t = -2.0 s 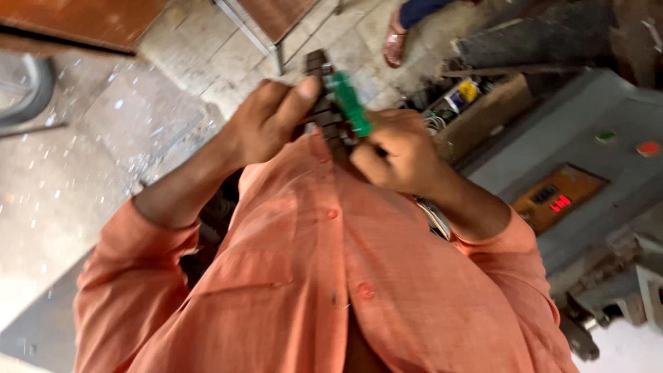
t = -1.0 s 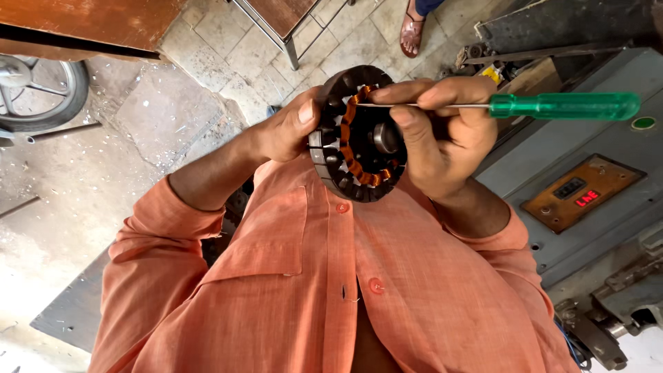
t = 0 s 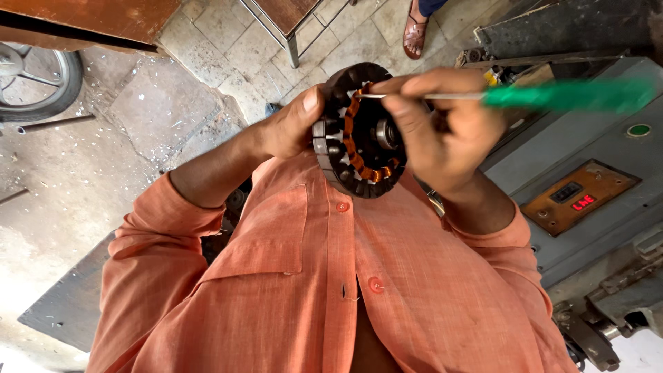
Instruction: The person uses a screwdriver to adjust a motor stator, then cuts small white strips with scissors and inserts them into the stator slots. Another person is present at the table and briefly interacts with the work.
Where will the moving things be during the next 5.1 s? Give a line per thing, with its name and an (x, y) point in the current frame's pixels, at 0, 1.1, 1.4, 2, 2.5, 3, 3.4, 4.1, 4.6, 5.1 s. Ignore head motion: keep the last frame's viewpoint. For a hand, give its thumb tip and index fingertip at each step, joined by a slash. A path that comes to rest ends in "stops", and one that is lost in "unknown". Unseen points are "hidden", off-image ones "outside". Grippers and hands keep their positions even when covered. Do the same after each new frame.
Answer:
motor stator with copper windings: (360, 130) (314, 102) (347, 94) (392, 79) (378, 127) (298, 197) (240, 296) (217, 323) (207, 328) (199, 313)
green-handled screwdriver: (508, 96) (535, 22) outside outside (435, 8) (466, 205) outside (129, 303) (125, 287) (129, 309)
left hand: (307, 100)/(368, 93) (272, 40)/(356, 59) (280, 48)/(361, 51) (304, 76)/(377, 56) (301, 116)/(369, 95) (227, 241)/(305, 213) (190, 363)/(248, 313) (205, 367)/(229, 330) (198, 340)/(210, 330) (228, 319)/(215, 338)
right hand: (404, 93)/(423, 81) (448, 38)/(460, 25) (368, 22)/outside (404, 53)/(400, 39) (378, 78)/(376, 55) (383, 181)/(393, 160) (264, 350)/(262, 355) (154, 298)/(154, 295) (142, 274)/(131, 272) (192, 319)/(188, 315)

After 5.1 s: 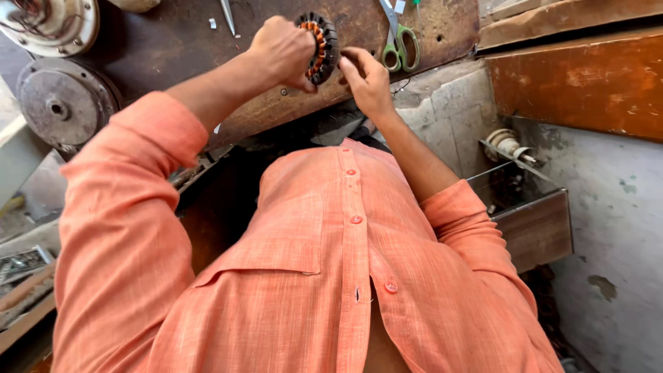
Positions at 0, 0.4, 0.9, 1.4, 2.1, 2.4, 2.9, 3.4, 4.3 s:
motor stator with copper windings: (319, 48) (323, 50) (305, 58) stops
clear plastic jar of strips: (133, 4) (145, 16) (160, 30) (176, 45) (195, 92) (189, 100) (235, 94) (221, 90) (166, 62)
round brown jar lid: hidden hidden hidden (173, 31) (222, 88) (262, 68) outside outside outside
left hand: (312, 100)/(283, 61) (320, 63)/(307, 33) unknown
right hand: (343, 63)/(343, 53) (335, 55)/(335, 40) (348, 50)/(352, 37) (210, 42)/(198, 10) (195, 142)/(124, 103) (236, 135)/(171, 112) (311, 14)/(311, 3) (263, 76)/(237, 61) outside

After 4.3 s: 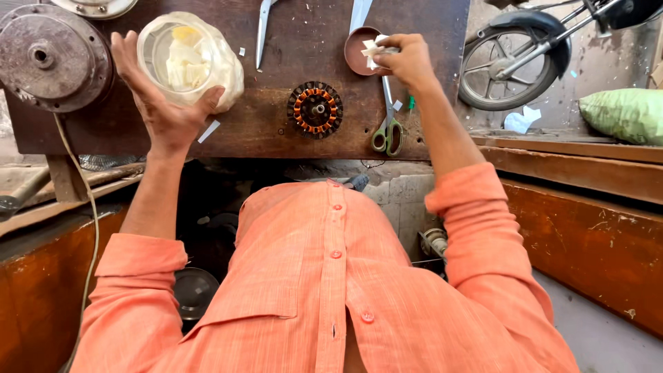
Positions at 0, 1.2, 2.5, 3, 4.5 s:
green-handled scissors: (388, 122) (388, 122) (343, 140) (330, 128) (313, 90)
small white insulation strip: hidden (341, 70) (322, 80) (322, 87) (320, 99)
left hand: (216, 93)/(118, 47) (310, 79)/(311, 75) (318, 82)/(319, 72) (317, 86)/(320, 79) (308, 108)/(312, 100)
right hand: (375, 57)/(375, 42) (352, 67)/(348, 68) (328, 155)/(343, 117) (313, 155)/(333, 99) (326, 104)/(321, 99)

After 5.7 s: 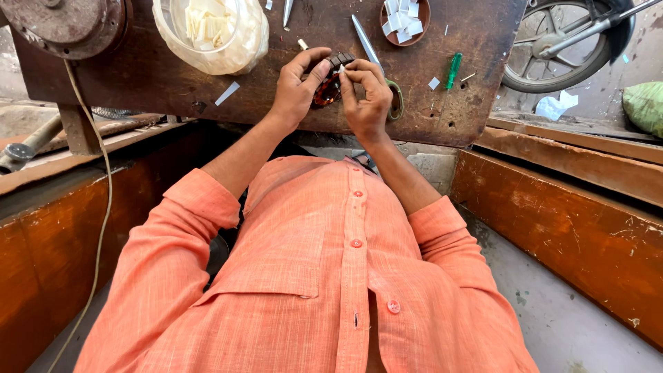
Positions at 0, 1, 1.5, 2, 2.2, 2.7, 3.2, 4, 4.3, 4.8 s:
motor stator with copper windings: (328, 83) (330, 82) (330, 86) (344, 69) (333, 75) (333, 82) (312, 58) (304, 63) stops
green-handled scissors: (377, 68) (377, 68) (377, 68) (377, 68) (377, 68) (377, 68) (377, 68) (377, 68) (377, 68) (387, 86)
small white insulation strip: (341, 68) (335, 68) (328, 73) hidden hidden hidden hidden hidden hidden hidden
left hand: (326, 64)/(330, 54) (326, 63)/(337, 55) (326, 77)/(330, 62) (336, 76)/(339, 58) (333, 71)/(339, 53) (323, 88)/(322, 78) (304, 54)/(298, 28) (363, 91)/(364, 71) (364, 89)/(369, 80) (366, 89)/(371, 82)
right hand: (344, 73)/(346, 74) (339, 70)/(345, 61) (336, 75)/(338, 56) (336, 70)/(335, 51) (332, 71)/(334, 55) (397, 39)/(402, 32) (397, 9)/outside (370, 82)/(369, 76) (378, 87)/(376, 83) (376, 102)/(385, 83)

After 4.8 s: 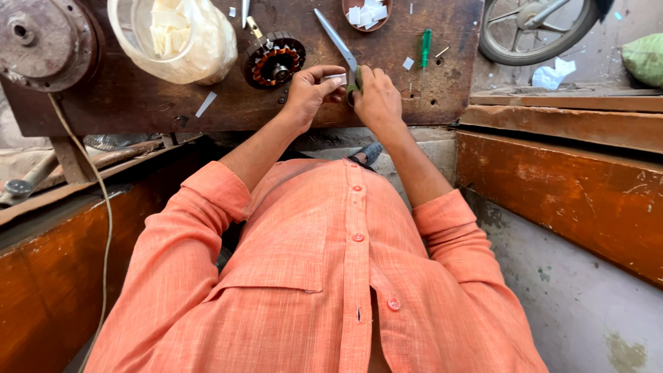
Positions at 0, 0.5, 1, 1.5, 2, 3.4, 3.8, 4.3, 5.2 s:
green-handled scissors: (351, 65) (364, 111) (410, 121) (408, 126) (400, 118) (396, 120) stops
small white insulation strip: (337, 79) (340, 77) (372, 86) (357, 71) (365, 79) (366, 76) (361, 73) (360, 70) (366, 75)
left hand: (340, 77)/(345, 69) (337, 78)/(339, 69) (366, 85)/(368, 78) (351, 73)/(355, 64) (362, 77)/(365, 69) (361, 77)/(364, 69) (354, 75)/(358, 66) (356, 73)/(357, 61) (360, 79)/(362, 72)
right hand: (354, 89)/(360, 70) (348, 138)/(362, 97) (357, 148)/(382, 104) (366, 147)/(387, 114) (354, 145)/(375, 102) (351, 143)/(373, 102) stops

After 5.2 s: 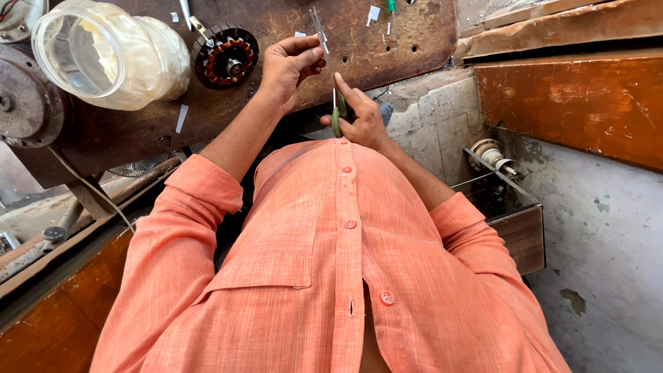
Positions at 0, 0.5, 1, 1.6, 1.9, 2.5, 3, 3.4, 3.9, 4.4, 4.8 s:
green-handled scissors: (335, 95) (377, 88) (377, 93) (371, 61) (348, 68) (335, 96) (338, 75) (341, 83) (345, 93) (341, 89) (371, 85)
small white insulation strip: hidden hidden hidden (310, 2) (314, 24) (301, 37) (321, 42) (317, 43) (320, 36) (327, 40) hidden
left hand: (316, 49)/(318, 40) outside outside outside (312, 26)/(314, 14) (301, 39)/(301, 25) (316, 43)/(318, 31) (320, 45)/(320, 35) (312, 41)/(312, 30) (323, 48)/(324, 39) (321, 13)/(311, 0)
right hand: (323, 121)/(337, 71) (360, 104)/(383, 66) (363, 106)/(380, 70) (370, 79)/(364, 48) (340, 103)/(342, 61) (322, 132)/(333, 73) (317, 122)/(337, 56) (320, 115)/(338, 60) (326, 120)/(341, 80) (322, 118)/(339, 73) (347, 106)/(368, 71)

